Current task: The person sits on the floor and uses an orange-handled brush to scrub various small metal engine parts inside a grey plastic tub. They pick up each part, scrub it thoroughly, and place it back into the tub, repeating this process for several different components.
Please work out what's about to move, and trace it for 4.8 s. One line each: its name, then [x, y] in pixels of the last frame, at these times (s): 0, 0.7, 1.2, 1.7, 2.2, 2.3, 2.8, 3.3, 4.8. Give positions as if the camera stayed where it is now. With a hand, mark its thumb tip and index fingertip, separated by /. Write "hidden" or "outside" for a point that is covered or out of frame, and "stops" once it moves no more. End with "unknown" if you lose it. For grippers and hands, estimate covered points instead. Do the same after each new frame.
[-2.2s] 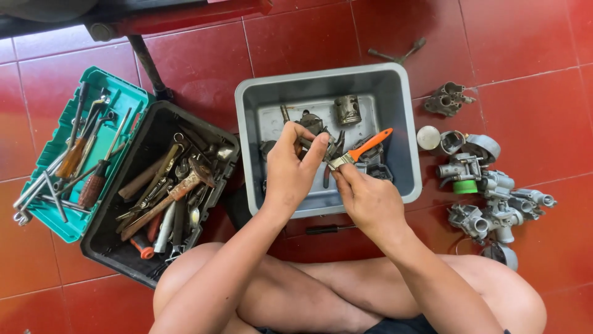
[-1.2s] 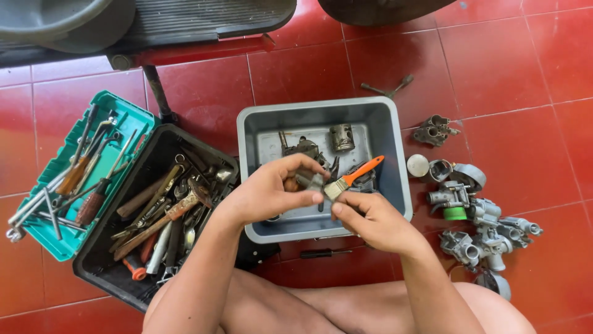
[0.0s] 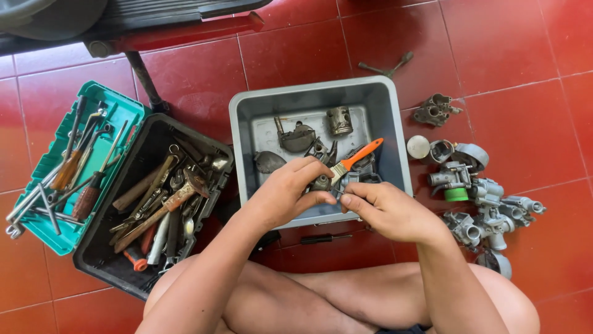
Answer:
carburetor float bowl with brown tube: [320, 184] [313, 173] [313, 173] [309, 187] [307, 183] [306, 182] [307, 170] [271, 149] [312, 171]
small screwdriver with orange-tipped handle: hidden hidden hidden [340, 194] [339, 198] [338, 198] [348, 198] [382, 154] hidden
left hand: [335, 201]/[327, 179] [332, 176]/[323, 168] [329, 168]/[319, 172] [313, 155]/[323, 182] [313, 154]/[318, 181] [315, 155]/[317, 182] [317, 156]/[314, 180] [258, 127]/[276, 127] [323, 166]/[307, 157]
right hand: [349, 195]/[347, 213] [343, 194]/[345, 196] [343, 190]/[345, 190] [348, 206]/[336, 204] [342, 198]/[332, 203] [340, 196]/[330, 204] [341, 194]/[333, 201] [379, 159]/[377, 138] [313, 198]/[318, 150]

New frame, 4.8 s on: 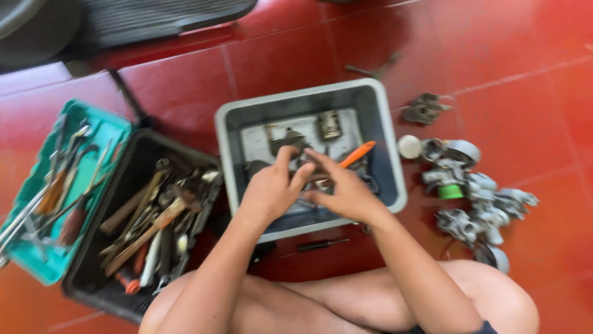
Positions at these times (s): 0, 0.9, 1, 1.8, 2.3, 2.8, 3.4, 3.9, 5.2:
orange-handled brush: [352, 158] [352, 158] [352, 158] [352, 158] [352, 158] [352, 158] [342, 167] [332, 136] [437, 109]
carburetor float bowl with brown tube: [301, 172] hidden hidden hidden hidden hidden hidden hidden [320, 148]
small screwdriver with orange-tipped handle: hidden [500, 181] [504, 176] [491, 167] [479, 158] stops
square dark metal carburetor cap: [365, 182] [365, 182] [365, 182] [365, 182] [365, 186] [364, 190] [352, 132] stops
left hand: [312, 166]/[296, 158] [299, 199]/[301, 185] [297, 201]/[294, 192] [299, 179]/[295, 172] [296, 167]/[289, 148] [290, 159]/[280, 141] [329, 189]/[326, 154] [331, 193]/[316, 146] [319, 181]/[313, 124]
right hand: [304, 198]/[306, 152] [487, 185]/[496, 180] [484, 176]/[490, 172] [452, 160]/[466, 144] [338, 148]/[346, 121] [370, 177]/[358, 157] [355, 166]/[353, 162] [359, 142]/[360, 131] [504, 96]/[488, 94]

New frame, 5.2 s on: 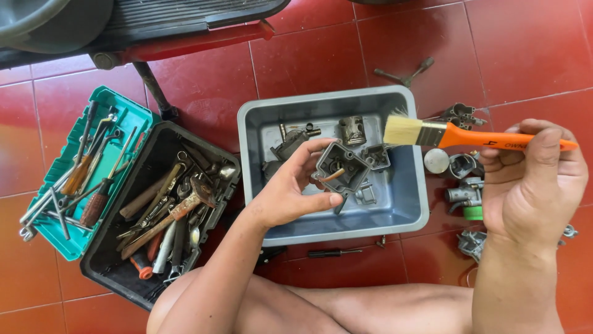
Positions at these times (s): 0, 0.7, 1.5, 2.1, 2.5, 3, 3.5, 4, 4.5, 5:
orange-handled brush: [473, 138] [469, 126] [398, 181] [362, 181] [386, 166] [381, 157] [377, 167] [363, 182] [372, 169] [464, 127]
carburetor float bowl with brown tube: [341, 169] [329, 156] [329, 153] [332, 155] [333, 154] [333, 158] [329, 151] [331, 148] [325, 148] [300, 125]
left hand: [337, 203]/[336, 143] [324, 185]/[322, 128] [327, 185]/[329, 129] [335, 181]/[329, 132] [337, 182]/[328, 130] [344, 185]/[332, 134] [338, 173]/[324, 128] [336, 175]/[325, 125] [328, 174]/[317, 124] [301, 150]/[288, 102]
right hand: [553, 135]/[533, 129] [493, 135]/[503, 118] [405, 196]/[420, 179] [363, 187]/[354, 182] [387, 170]/[389, 166] [403, 152]/[400, 145] [375, 169]/[380, 166] [353, 186]/[352, 181] [364, 172]/[364, 166] [490, 128]/[486, 118]

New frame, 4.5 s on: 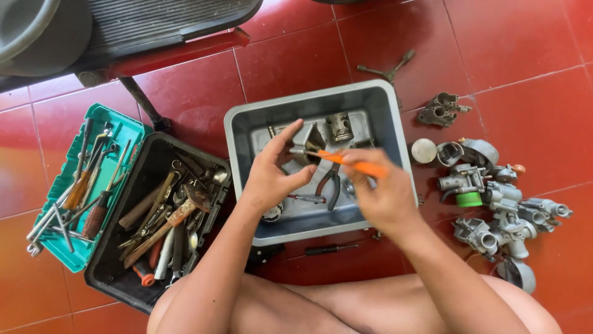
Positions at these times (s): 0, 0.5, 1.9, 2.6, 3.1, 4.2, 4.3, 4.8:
orange-handled brush: [345, 161] [428, 110] [396, 129] [408, 139] [348, 159] [451, 157] [449, 162] [339, 185]
carburetor float bowl with brown tube: [308, 146] [281, 125] [296, 132] [287, 134] [298, 150] [280, 138] [284, 141] [306, 147]
left hand: [313, 170]/[298, 123] [284, 149]/[268, 104] [288, 146]/[287, 108] [285, 160]/[267, 117] [305, 166]/[295, 123] [259, 142]/[277, 114] [264, 144]/[282, 119] [310, 177]/[301, 130]
right hand: [344, 165]/[342, 159] [460, 110]/[458, 100] [408, 128]/[416, 121] [420, 139]/[427, 137] [351, 163]/[356, 161] [479, 174]/[496, 159] [478, 184]/[490, 160] [337, 193]/[337, 184]

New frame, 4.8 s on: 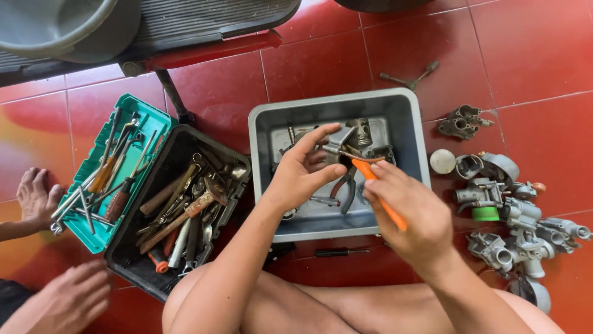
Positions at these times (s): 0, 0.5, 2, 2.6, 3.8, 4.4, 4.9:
orange-handled brush: [372, 184] [432, 150] [382, 186] [382, 187] [372, 188] [370, 188] [387, 175]
left hand: [341, 175]/[335, 128] [333, 158]/[327, 118] [271, 149]/[287, 143] [345, 168]/[339, 128] [337, 160]/[326, 122] [340, 157]/[340, 124] [337, 150]/[336, 120]
right hand: [369, 192]/[371, 182] [433, 172]/[433, 160] [373, 213]/[380, 184] [379, 198]/[370, 185] [369, 192]/[368, 181] [364, 200]/[362, 186] [393, 190]/[386, 177]

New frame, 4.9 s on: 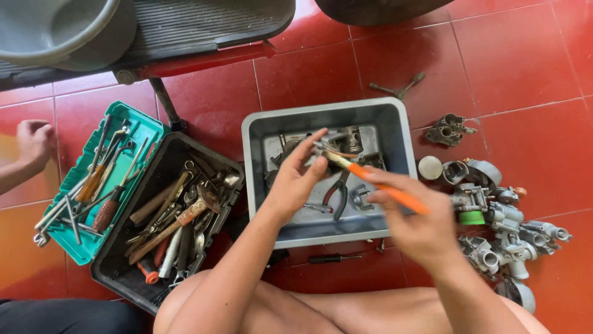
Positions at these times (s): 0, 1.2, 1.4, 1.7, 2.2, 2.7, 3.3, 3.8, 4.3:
orange-handled brush: [372, 178] [365, 182] [366, 188] [388, 177] [404, 186] [419, 161] [429, 157] [378, 181] [431, 175]
carburetor float bowl with brown tube: [328, 148] [336, 157] [335, 152] [329, 151] [330, 150] [320, 140] [331, 149] [331, 155] [322, 158]
left hand: [324, 156]/[323, 129] [280, 140]/[291, 131] [299, 149]/[298, 127] [320, 155]/[319, 132] [320, 157]/[321, 132] [330, 161]/[311, 128] [331, 164]/[321, 131] [339, 182]/[322, 137] [333, 175]/[322, 138]
right hand: [379, 192]/[372, 180] [365, 190]/[363, 182] [362, 193]/[357, 184] [388, 187]/[380, 178] [400, 194]/[406, 180] [417, 167]/[412, 161] [441, 165]/[432, 151] [378, 190]/[376, 177] [445, 185]/[440, 168]

